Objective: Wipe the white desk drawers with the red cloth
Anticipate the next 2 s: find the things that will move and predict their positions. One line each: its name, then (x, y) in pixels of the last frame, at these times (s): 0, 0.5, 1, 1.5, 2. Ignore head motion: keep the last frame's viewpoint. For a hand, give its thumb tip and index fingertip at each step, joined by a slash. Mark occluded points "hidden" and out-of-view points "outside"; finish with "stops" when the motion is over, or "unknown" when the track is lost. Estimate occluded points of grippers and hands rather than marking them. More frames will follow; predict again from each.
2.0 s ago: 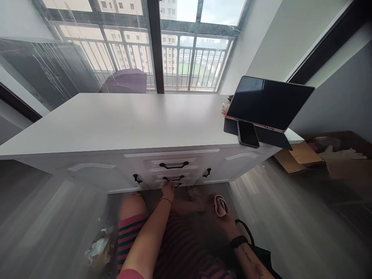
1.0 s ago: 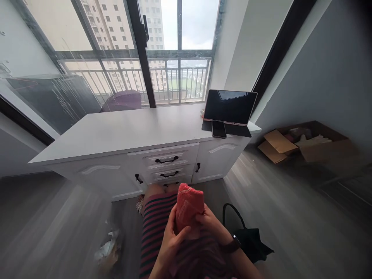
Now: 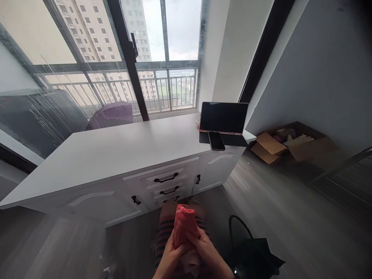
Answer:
red cloth: (185, 226) (199, 229) (186, 213) (199, 215) (175, 173)
right hand: (187, 231)/(180, 228) (200, 237)/(193, 233) (186, 219)/(181, 213) (196, 210)/(192, 208) (177, 178)/(171, 178)

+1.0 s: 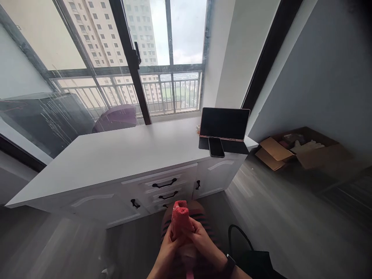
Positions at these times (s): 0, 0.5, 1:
red cloth: (181, 222) (195, 223) (172, 180)
left hand: (184, 232)/(182, 219) (166, 193)/(165, 187) (163, 192)/(163, 189)
right hand: (180, 228)/(176, 221) (192, 218)/(189, 216) (173, 185)/(168, 185)

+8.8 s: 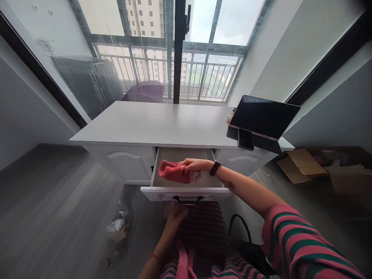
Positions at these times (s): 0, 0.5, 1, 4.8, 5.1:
red cloth: (176, 172) (153, 195) (201, 191) (214, 180) (232, 181)
white drawer with black handle: (187, 191) (188, 191) hidden hidden (186, 177)
left hand: (187, 208)/(186, 207) (182, 199)/(183, 193) unknown
right hand: (183, 174)/(179, 177) (164, 191)/(161, 197) (206, 194)/(202, 197) (214, 179)/(212, 175) (228, 181)/(227, 176)

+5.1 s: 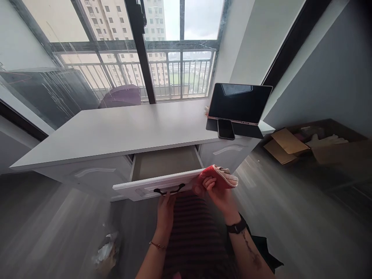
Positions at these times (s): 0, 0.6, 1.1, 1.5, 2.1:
red cloth: (216, 178) (225, 182) (223, 186) (221, 188) (222, 190)
white drawer with black handle: (167, 184) (167, 180) (166, 173) (166, 164) (166, 160)
left hand: (170, 191)/(168, 192) (169, 187)/(168, 187) (169, 179)/(166, 183) (168, 168)/(165, 174) (168, 161)/(164, 167)
right hand: (212, 179)/(210, 174) (224, 183)/(224, 175) (221, 189)/(220, 181) (221, 190)/(218, 183) (221, 192)/(219, 186)

